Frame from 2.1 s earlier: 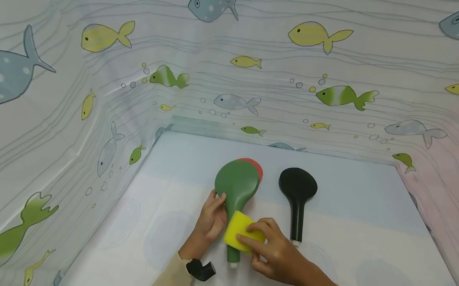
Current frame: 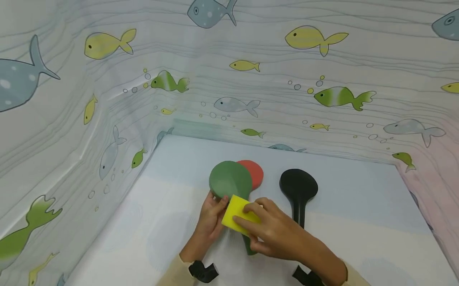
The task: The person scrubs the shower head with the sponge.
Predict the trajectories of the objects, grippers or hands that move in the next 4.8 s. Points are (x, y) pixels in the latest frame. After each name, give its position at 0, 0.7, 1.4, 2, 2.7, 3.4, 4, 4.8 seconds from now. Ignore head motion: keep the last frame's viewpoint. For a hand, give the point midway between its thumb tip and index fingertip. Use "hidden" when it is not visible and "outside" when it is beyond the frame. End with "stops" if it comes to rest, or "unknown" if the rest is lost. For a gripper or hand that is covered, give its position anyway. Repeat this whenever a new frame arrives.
green shower head: (235, 191) (236, 197) (235, 198) (229, 196) (231, 200) (224, 207) (219, 209) (217, 208)
yellow sponge: (242, 216) (244, 259) (239, 237) (276, 255) (253, 228) (250, 227) (236, 238) (241, 246)
left hand: (221, 189) (220, 188) (220, 189) (213, 186) (209, 185) (212, 185) (206, 185) (199, 183)
right hand: (239, 230) (243, 275) (240, 248) (276, 255) (253, 224) (250, 225) (236, 239) (241, 247)

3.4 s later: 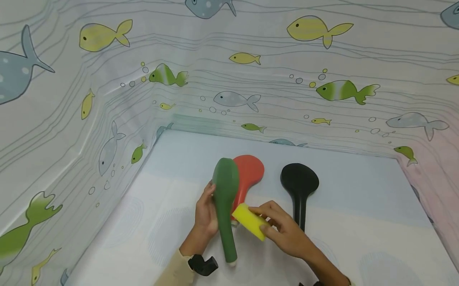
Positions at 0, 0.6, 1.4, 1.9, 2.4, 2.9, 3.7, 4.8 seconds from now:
green shower head: (224, 203) (220, 205) (218, 203) (224, 201) (236, 199) (242, 197) (246, 202) (235, 191)
yellow sponge: (251, 222) (238, 233) (242, 241) (254, 229) (265, 221) (274, 220) (273, 213) (285, 263)
left hand: (213, 181) (207, 180) (199, 178) (206, 179) (222, 185) (233, 194) (237, 201) (225, 192)
right hand: (251, 220) (237, 234) (242, 241) (254, 227) (265, 221) (275, 218) (275, 210) (284, 252)

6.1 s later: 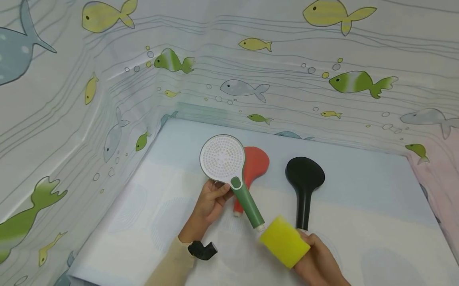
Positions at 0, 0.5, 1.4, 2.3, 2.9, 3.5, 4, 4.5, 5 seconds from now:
yellow sponge: (285, 242) (259, 208) (286, 208) (245, 203) (257, 264) (236, 204) (248, 213) hidden hidden
right hand: (290, 235) (262, 209) (289, 204) (245, 219) (259, 273) (233, 230) (241, 239) unknown

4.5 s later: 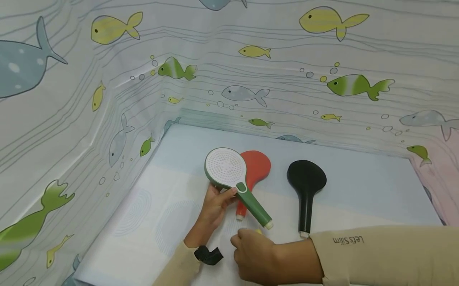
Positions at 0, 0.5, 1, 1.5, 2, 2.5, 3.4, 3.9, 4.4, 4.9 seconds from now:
green shower head: (238, 183) (240, 184) (235, 181) (233, 180) (235, 181) (235, 181) (231, 179) (231, 179) (232, 179) (228, 177)
yellow sponge: hidden hidden hidden (285, 254) (270, 206) (255, 216) (267, 225) (275, 217) (267, 224) (283, 214)

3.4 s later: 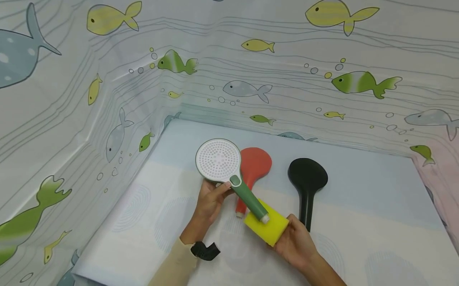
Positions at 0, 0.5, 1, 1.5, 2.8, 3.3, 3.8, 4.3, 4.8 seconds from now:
yellow sponge: (267, 223) (275, 215) (267, 223) (284, 213) (274, 213) (270, 213) (272, 219) (285, 211) (303, 203)
right hand: (271, 217) (277, 214) (263, 240) (285, 213) (275, 215) (262, 227) (266, 230) (278, 223) (298, 216)

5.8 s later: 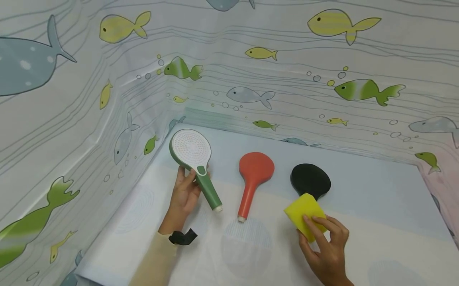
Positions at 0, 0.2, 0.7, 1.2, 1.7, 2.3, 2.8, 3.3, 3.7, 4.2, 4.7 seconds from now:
yellow sponge: (306, 216) (305, 216) (300, 212) (296, 217) (298, 218) stops
left hand: (186, 163) (185, 164) (192, 166) (191, 164) (194, 164) (197, 164) (200, 167) (200, 168) stops
right hand: (300, 229) (299, 229) (293, 225) (289, 228) (290, 229) stops

